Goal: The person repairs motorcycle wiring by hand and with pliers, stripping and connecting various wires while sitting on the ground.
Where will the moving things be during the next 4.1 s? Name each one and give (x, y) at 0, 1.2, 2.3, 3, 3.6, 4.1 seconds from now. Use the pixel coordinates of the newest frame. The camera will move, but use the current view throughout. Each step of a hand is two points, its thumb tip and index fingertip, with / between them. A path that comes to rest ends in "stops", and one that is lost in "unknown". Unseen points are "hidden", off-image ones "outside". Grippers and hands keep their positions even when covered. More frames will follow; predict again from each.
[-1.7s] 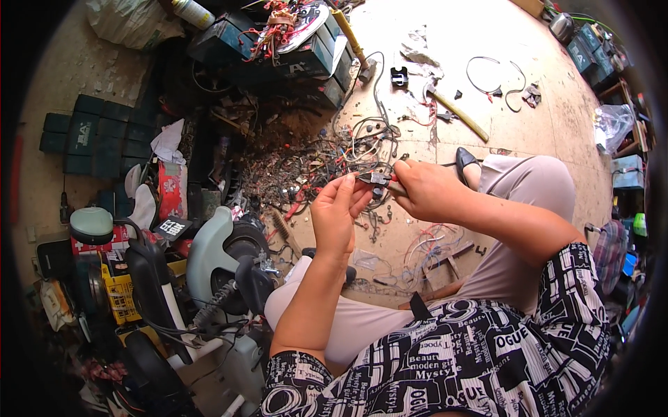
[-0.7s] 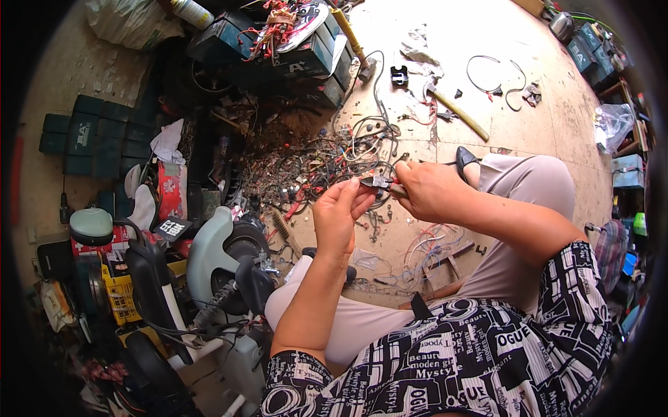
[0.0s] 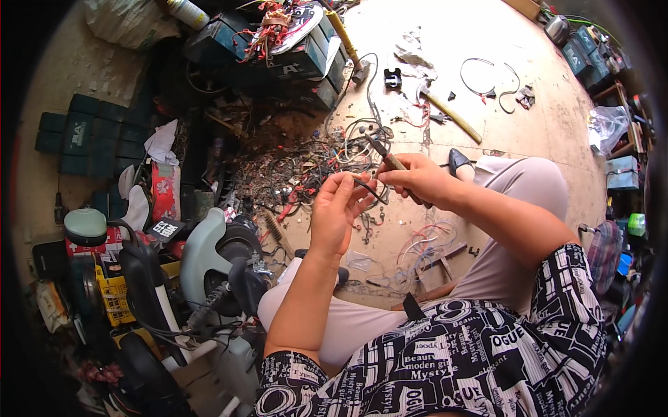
cutting pliers: (390, 161) (383, 150) (374, 175) (377, 178) stops
thin black cable: (366, 188) (358, 183) (343, 171) (348, 173) (347, 176) (352, 172)
left hand: (345, 177)/(355, 176) (351, 174)/(355, 167) (330, 169)/(339, 166) (338, 171)/(350, 170) (338, 174)/(349, 172) (354, 176)/(351, 168)
right hand: (382, 176)/(383, 179) (377, 170)/(387, 172) (385, 183)/(393, 166) (388, 189)/(397, 173) (382, 190)/(398, 179) (380, 191)/(399, 187)

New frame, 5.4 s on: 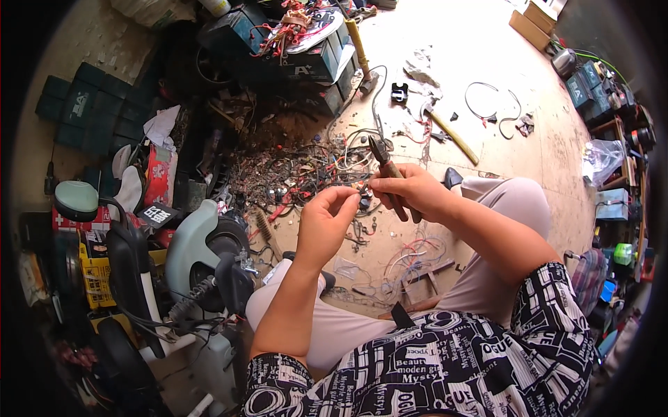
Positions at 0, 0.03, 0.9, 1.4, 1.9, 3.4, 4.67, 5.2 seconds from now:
cutting pliers: (387, 169) (387, 169) (382, 169) (377, 166) (375, 164) (402, 123) (582, 80) (453, 171)
thin black cable: (363, 191) (363, 191) (360, 184) (356, 184) (357, 182) (377, 156) hidden (385, 244)
black cable sheath strip: hidden hidden hidden hidden hidden hidden (496, 131) (428, 181)
left hand: (357, 199)/(357, 195) (357, 199)/(358, 195) (351, 186)/(352, 178) (347, 182)/(348, 187) (347, 180)/(353, 184) (359, 184)/(359, 196) (258, 209)/(252, 220) (350, 276)/(346, 277)
right hand: (374, 185)/(380, 195) (374, 185)/(380, 195) (369, 181)/(369, 190) (364, 180)/(369, 194) (360, 179)/(362, 180) (392, 114)/(390, 119) (579, 68)/(576, 69) (441, 165)/(445, 180)

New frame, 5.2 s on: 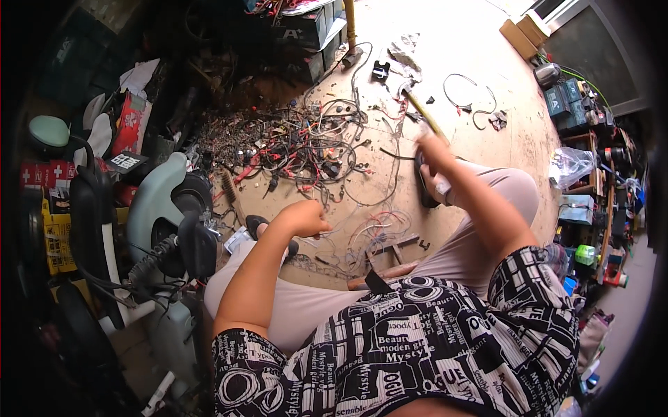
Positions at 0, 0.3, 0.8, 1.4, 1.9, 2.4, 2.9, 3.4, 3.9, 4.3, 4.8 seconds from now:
cutting pliers: (426, 146) (364, 211) (377, 184) (393, 171) (381, 122) (375, 95) (484, 69) (464, 80) (460, 92) (409, 158) (391, 162)
thin black cable: (360, 201) (383, 196) (366, 205) (361, 169) (367, 140) (386, 153) (487, 123) (449, 127) (422, 137) (373, 157) (376, 139)
thin blue inner wires: hidden hidden hidden hidden hidden hidden (402, 224) (362, 176) (372, 167) (356, 150) (364, 143)
left hand: (323, 232)/(318, 234) (346, 226)/(340, 228) (359, 205)/(365, 212) (348, 157)/(356, 164) (373, 149)/(365, 162) (394, 184)/(377, 197) (377, 251)/(349, 257) (345, 131)/(342, 142) (377, 169)/(373, 171) (367, 152)/(363, 155) (372, 147)/(371, 155)
right hand: (415, 139)/(417, 153) (354, 203)/(353, 216) (368, 194)/(368, 196) (378, 177)/(376, 185) (363, 122)/(365, 130) (382, 100)/(386, 100) (490, 73)/(490, 74) (464, 84)/(467, 87) (460, 97)/(467, 99) (404, 164)/(399, 177) (391, 175)/(388, 190)

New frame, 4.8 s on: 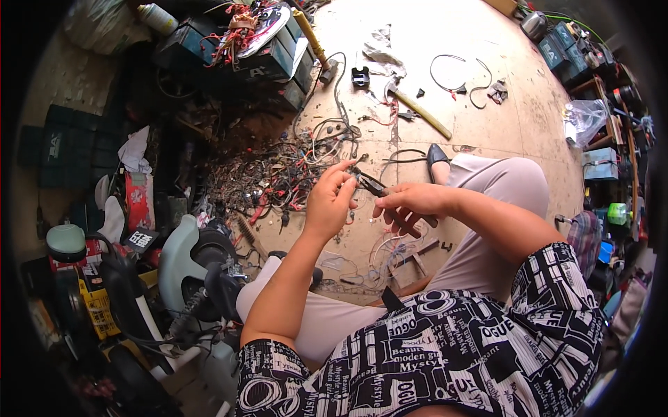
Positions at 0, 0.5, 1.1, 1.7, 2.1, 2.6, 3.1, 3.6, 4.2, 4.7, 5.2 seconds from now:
cutting pliers: (378, 190) (377, 188) (376, 186) (387, 186) (404, 164) (523, 92) (458, 102) (433, 113) (407, 129) (406, 132) (401, 137)
thin black cable: (363, 163) (359, 171) (358, 169) (368, 172) (392, 171) (420, 94) stops
thin blue inner wires: (350, 172) (349, 177) (349, 175) (358, 177) (381, 167) (406, 238) (376, 252) (364, 251) stops
thick black power cord: hidden hidden hidden hidden hidden hidden (344, 200) (344, 200) (344, 200) (345, 203) (338, 216)
left hand: (353, 181)/(355, 187) (352, 182)/(356, 191) (350, 181)/(356, 184) (362, 179)/(364, 187) (380, 170)/(384, 176) (406, 242)/(407, 251) (374, 253)/(373, 246) (350, 227)/(347, 221) (313, 231)/(306, 219) (342, 215)/(341, 214) (333, 227)/(329, 226)
right hand: (379, 205)/(381, 219) (378, 200)/(381, 214) (380, 196)/(382, 213) (384, 200)/(409, 211) (404, 173)/(412, 177) (515, 74)/(505, 81) (456, 91)/(442, 91) (432, 118)/(414, 120) (408, 137)/(393, 140) (404, 143)/(390, 146) (389, 153)/(381, 153)

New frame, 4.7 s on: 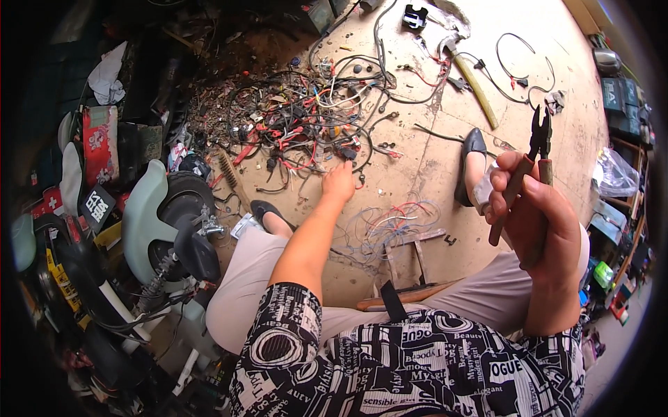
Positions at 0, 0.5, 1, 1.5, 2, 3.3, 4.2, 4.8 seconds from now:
cutting pliers: (535, 161) (524, 161) (475, 143) (399, 143) (459, 61) (419, 170) (432, 169) (429, 162)
thick black power cord: (360, 165) (353, 183) (121, 57) (362, 269) (430, 316) (384, 174) (413, 164) (427, 169)
black power plug: hidden hidden (419, 99) hidden hidden (370, 73) (394, 83) (411, 95)
left hand: (349, 173)/(348, 171) (339, 189)/(333, 185) (81, 183)/(107, 164) (187, 134)/(214, 133) (381, 259)/(390, 259) (361, 146)/(370, 136) (391, 148)/(388, 130) (402, 154)/(398, 141)
right hand: (533, 179)/(500, 161) (511, 183)/(485, 163) (450, 153)/(452, 164) (382, 155)/(373, 158) (474, 42)/(435, 47) (414, 197)/(418, 191) (425, 187)/(432, 183) (421, 182)/(430, 189)

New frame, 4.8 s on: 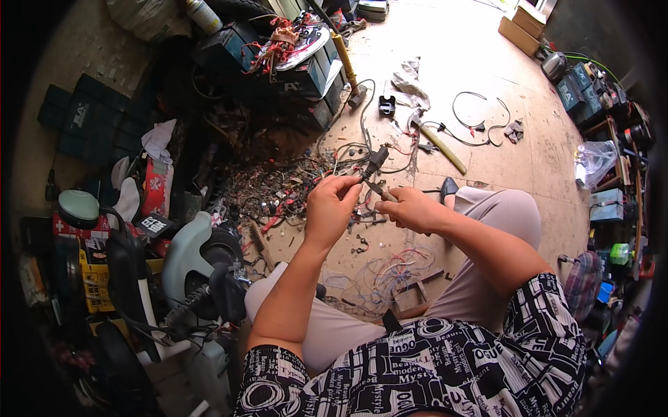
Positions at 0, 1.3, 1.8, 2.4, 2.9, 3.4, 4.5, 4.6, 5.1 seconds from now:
cutting pliers: (383, 194) (416, 194) (420, 188) (426, 183) (443, 160) (416, 164) (356, 191) (359, 187) (360, 186)
thick black power cord: (357, 181) (395, 181) (403, 201) (411, 202) (427, 170) (391, 212) (351, 217) (357, 215) (371, 221)
black power plug: (377, 160) (398, 158) (398, 158) (398, 158) (398, 158) hidden hidden hidden hidden
left hand: (358, 187)/(356, 181) (401, 182)/(396, 179) (409, 174)/(407, 168) (415, 169)/(415, 166) (425, 169)/(420, 166) (395, 190)/(394, 183) (328, 181)/(325, 169) (331, 180)/(328, 168) (339, 181)/(336, 169)
right hand: (377, 206)/(390, 214) (413, 205)/(419, 214) (421, 207)/(423, 217) (424, 196)/(425, 210) (431, 159)/(435, 175) (404, 174)/(404, 181) (364, 207)/(355, 173) (366, 204)/(361, 172) (367, 203)/(366, 173)

